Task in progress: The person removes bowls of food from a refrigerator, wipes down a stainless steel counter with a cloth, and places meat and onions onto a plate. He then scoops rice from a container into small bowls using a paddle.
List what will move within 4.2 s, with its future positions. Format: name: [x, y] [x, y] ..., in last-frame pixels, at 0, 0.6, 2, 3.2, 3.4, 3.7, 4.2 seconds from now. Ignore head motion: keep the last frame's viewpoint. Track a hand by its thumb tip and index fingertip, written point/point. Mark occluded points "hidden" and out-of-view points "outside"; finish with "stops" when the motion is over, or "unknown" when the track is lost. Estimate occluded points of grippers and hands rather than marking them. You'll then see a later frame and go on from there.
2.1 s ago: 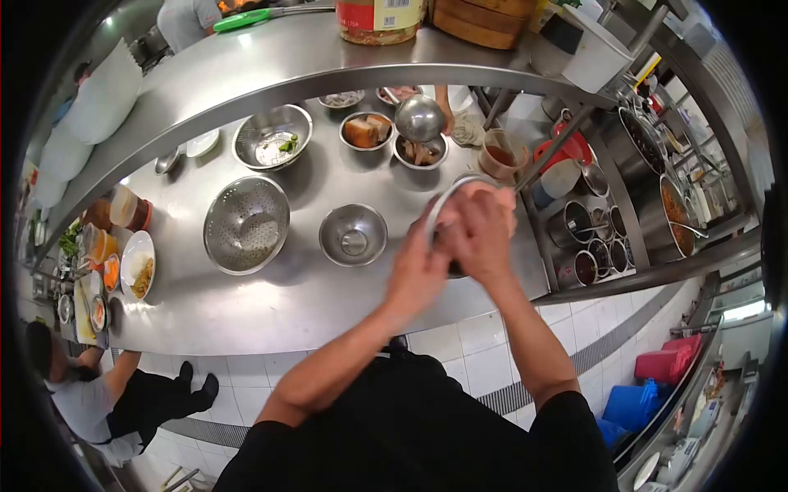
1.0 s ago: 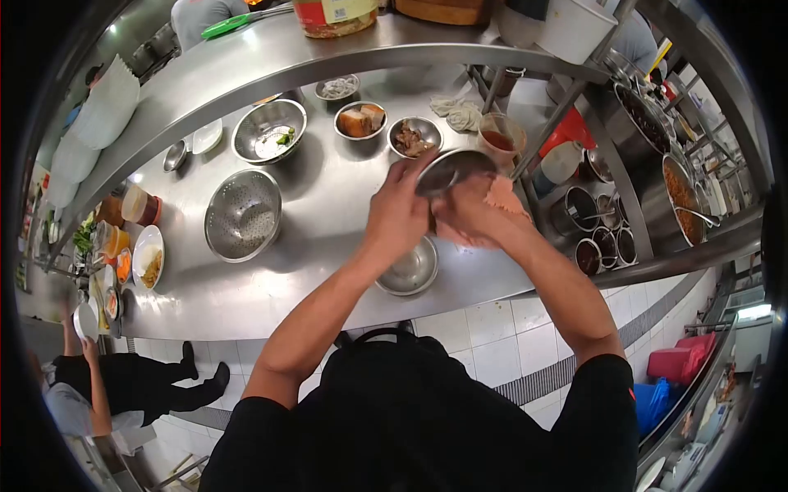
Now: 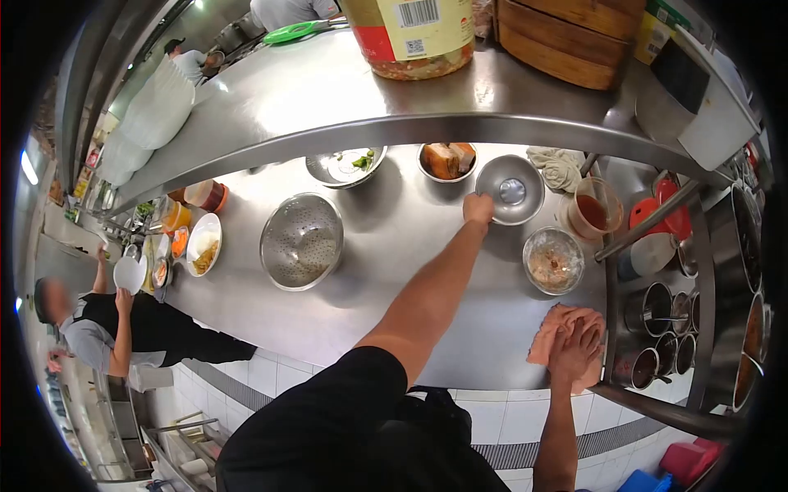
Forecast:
pink cloth: [566, 344] [395, 274] [607, 355] stops
empty steel bowl: hidden [355, 350] [700, 426] [750, 331] hidden hidden hidden
empty steel bowl: [510, 189] [340, 366] [695, 409] [741, 329] [753, 279] [749, 256] [749, 256]
steel bowl of meat pieces: hidden hidden [672, 471] [753, 284] [755, 251] stops
left hand: [485, 190]/[486, 195] [324, 355]/[330, 358] [697, 407]/[696, 403] [744, 331]/[740, 329] [755, 288]/[751, 285] [749, 269]/[746, 268] [647, 435]/[643, 438]
right hand: [562, 329]/[584, 317] [391, 274]/[395, 261] [664, 485]/[665, 479] [756, 309]/[754, 306] [758, 311]/[757, 310] [756, 311]/[756, 310] [749, 311]/[749, 308]

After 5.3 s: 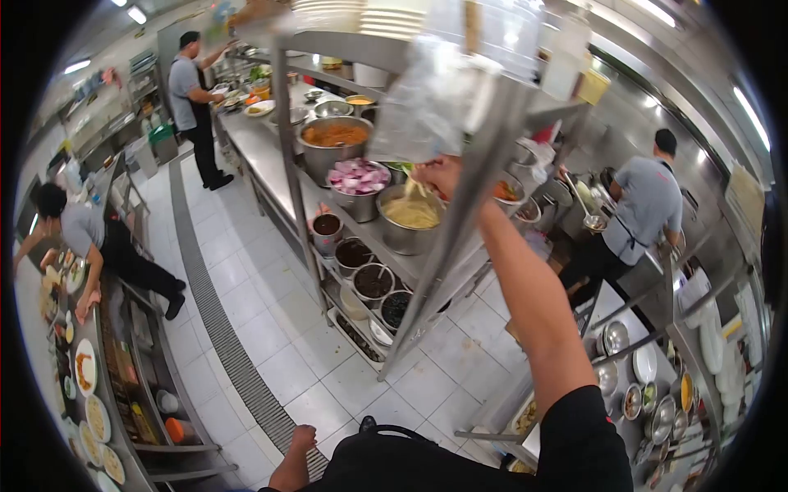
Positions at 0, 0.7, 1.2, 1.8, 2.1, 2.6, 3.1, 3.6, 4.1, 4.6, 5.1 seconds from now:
pink cloth: [325, 212] [325, 212] [325, 212] [325, 212] [325, 212] [325, 212] [325, 207] [313, 210] [298, 169] [285, 166] [281, 132]
handful of pale yellow vegetable strips: [419, 183] [660, 428] [636, 402] hidden hidden hidden hidden hidden hidden hidden hidden
small steel bowl for sliced onions: hidden hidden hidden hidden hidden [314, 95] [314, 95] [314, 95] [314, 95] [314, 95] [295, 96]
left hand: [314, 431]/[314, 432] [376, 434]/[374, 430] [405, 423]/[398, 422] [321, 431]/[323, 434] [271, 434]/[272, 437] [221, 366]/[224, 367] [203, 359]/[203, 361] [193, 225]/[194, 229] [268, 115]/[272, 118] [298, 101]/[298, 98] [305, 103]/[305, 104]
right hand: [421, 172]/[423, 172] [666, 427]/[661, 428] [642, 419]/[636, 422] [598, 430]/[609, 426] [486, 419]/[490, 417] [264, 267]/[269, 260] [312, 205]/[326, 198] [307, 193]/[321, 192] [295, 160]/[306, 155] [280, 158]/[291, 156] [279, 127]/[289, 124]

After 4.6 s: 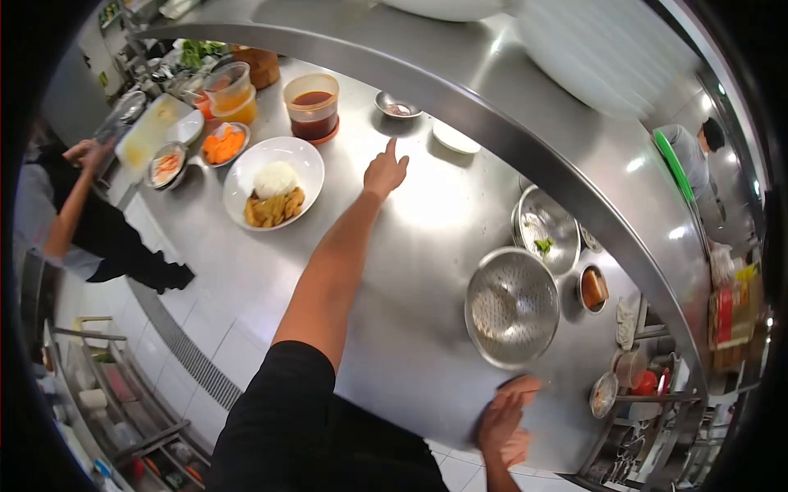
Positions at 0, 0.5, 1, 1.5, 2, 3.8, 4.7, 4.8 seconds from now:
pink cloth: [512, 416] [441, 317] [418, 222] [516, 409] [564, 419] [518, 411] outside outside
small steel bowl for sliced onions: [399, 105] [382, 137] [355, 191] [386, 241] stops
plastic-wrapped steel bowl of pale food: [603, 395] [603, 395] [603, 395] [603, 395] [603, 395] [603, 395] [613, 405] [634, 434]
sliced red onions: [398, 109] [374, 146] [345, 197] [382, 246] stops
left hand: [404, 156]/[389, 138] [393, 137]/[388, 136] [326, 206]/[330, 200] [470, 285]/[468, 266] [463, 329]/[460, 313] [335, 292]/[332, 284] [614, 412]/[613, 399] [634, 438]/[637, 429]
right hand: [492, 403]/[513, 390] [415, 290]/[441, 276] [370, 205]/[378, 201] [503, 405]/[515, 393] [565, 400]/[579, 394] [511, 420]/[515, 409] outside outside

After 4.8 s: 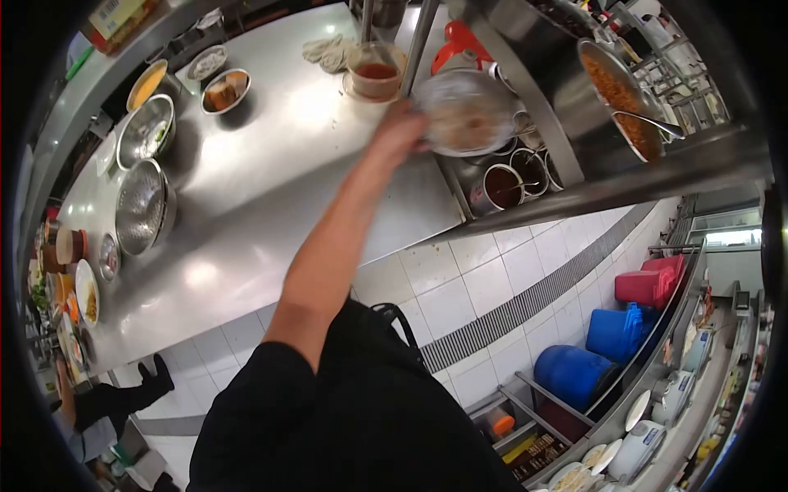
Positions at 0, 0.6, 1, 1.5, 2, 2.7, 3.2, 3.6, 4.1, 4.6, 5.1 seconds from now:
pink cloth: [478, 412] [487, 409] [346, 213] [320, 69] [416, 168] [379, 257] [316, 231] [316, 231] [316, 231] [314, 237] [179, 272]
empty steel colander: [143, 207] [143, 207] [143, 207] [143, 207] [143, 207] [143, 207] [143, 207] [183, 178] [158, 127] stops
steel strainer bowl with green vegetable scraps: [145, 132] [145, 132] [145, 132] [145, 132] [145, 132] [145, 132] [145, 132] [137, 173] [144, 224] [174, 180] [174, 180]
plastic-wrapped steel bowl of pale food: [464, 113] [522, 130] [527, 126] [527, 126] hidden hidden hidden hidden hidden hidden hidden
left hand: [430, 118]/[432, 105] [506, 101]/[509, 104] [326, 199]/[323, 180] [324, 68]/[323, 54] [408, 178]/[415, 162] [285, 288]/[276, 252] [125, 163]/[131, 170] [121, 188]/[122, 182] [120, 235]/[111, 217] [113, 250]/[103, 261] [111, 283]/[107, 282]
right hand: [479, 432]/[468, 436] [499, 387]/[491, 391] [373, 225]/[378, 210] [435, 299]/[439, 296] [428, 361]/[428, 360] [374, 259]/[367, 243] [156, 223]/[174, 205] [194, 194]/[201, 181] [164, 155]/[182, 146] [287, 236]/[295, 211] [162, 282]/[156, 263]

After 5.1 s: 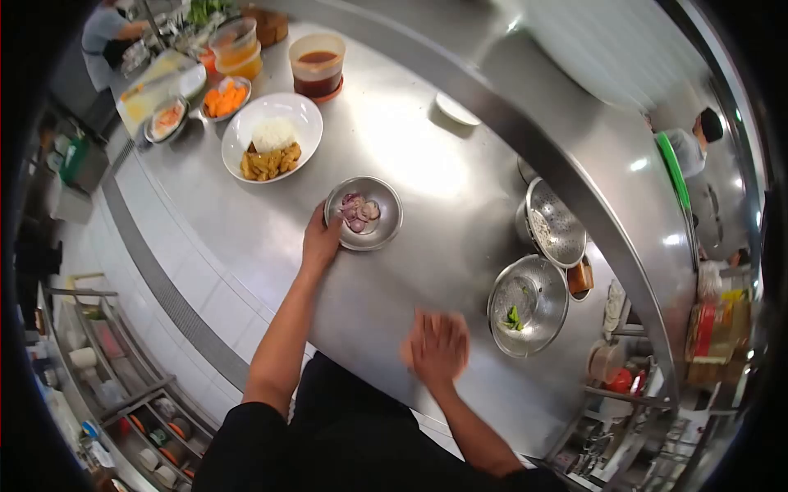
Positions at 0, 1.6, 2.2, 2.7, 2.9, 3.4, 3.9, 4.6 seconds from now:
pink cloth: [437, 344] [556, 427] stops
small steel bowl for sliced onions: [363, 213] [376, 317] [436, 337] [436, 337] [436, 337] [436, 337] [438, 328] [442, 265]
white square dish of meat: [457, 109] [457, 109] [457, 109] hidden hidden hidden [432, 196] [420, 317]
sliced red onions: [359, 213] [377, 316] [443, 339] [443, 339] [443, 339] [443, 339] [439, 333] [449, 267]
left hand: [337, 212]/[328, 195] [349, 321]/[351, 314] [381, 302]/[379, 296] [415, 131]/[415, 126] [429, 106]/[429, 109] [442, 102]/[440, 102] [399, 194]/[397, 184] [414, 256]/[429, 238]
right hand: [421, 335]/[434, 315] [563, 417]/[571, 412] [473, 386]/[467, 386] [450, 386]/[458, 381] [446, 383]/[457, 380] [449, 384]/[458, 381] [454, 354]/[450, 348] [482, 298]/[488, 293]

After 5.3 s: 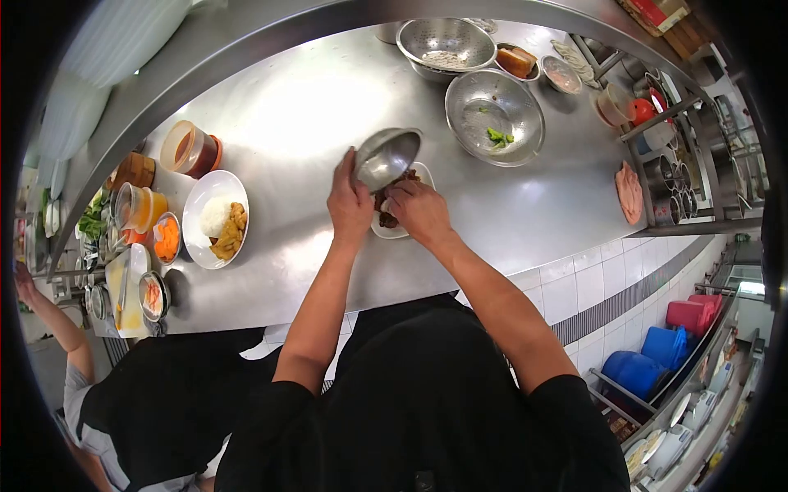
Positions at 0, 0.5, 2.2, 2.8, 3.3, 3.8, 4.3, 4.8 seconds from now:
small steel bowl for sliced onions: [385, 159] [341, 163] [652, 320] [695, 285] [706, 233] [706, 146] stops
sliced red onions: [399, 183] [404, 201] hidden hidden hidden hidden hidden hidden
left hand: [354, 176]/[347, 147] [331, 185]/[325, 172] [659, 320]/[659, 316] [701, 280]/[699, 277] [711, 232]/[709, 232] [712, 153]/[711, 155] [719, 183]/[718, 173] [723, 177]/[722, 170]
right hand: [396, 200]/[397, 192] [446, 219]/[441, 215] [548, 456]/[549, 455] [623, 373]/[620, 372] [688, 307]/[685, 307] [673, 313]/[671, 312] [703, 278]/[701, 280] [715, 254]/[711, 255]

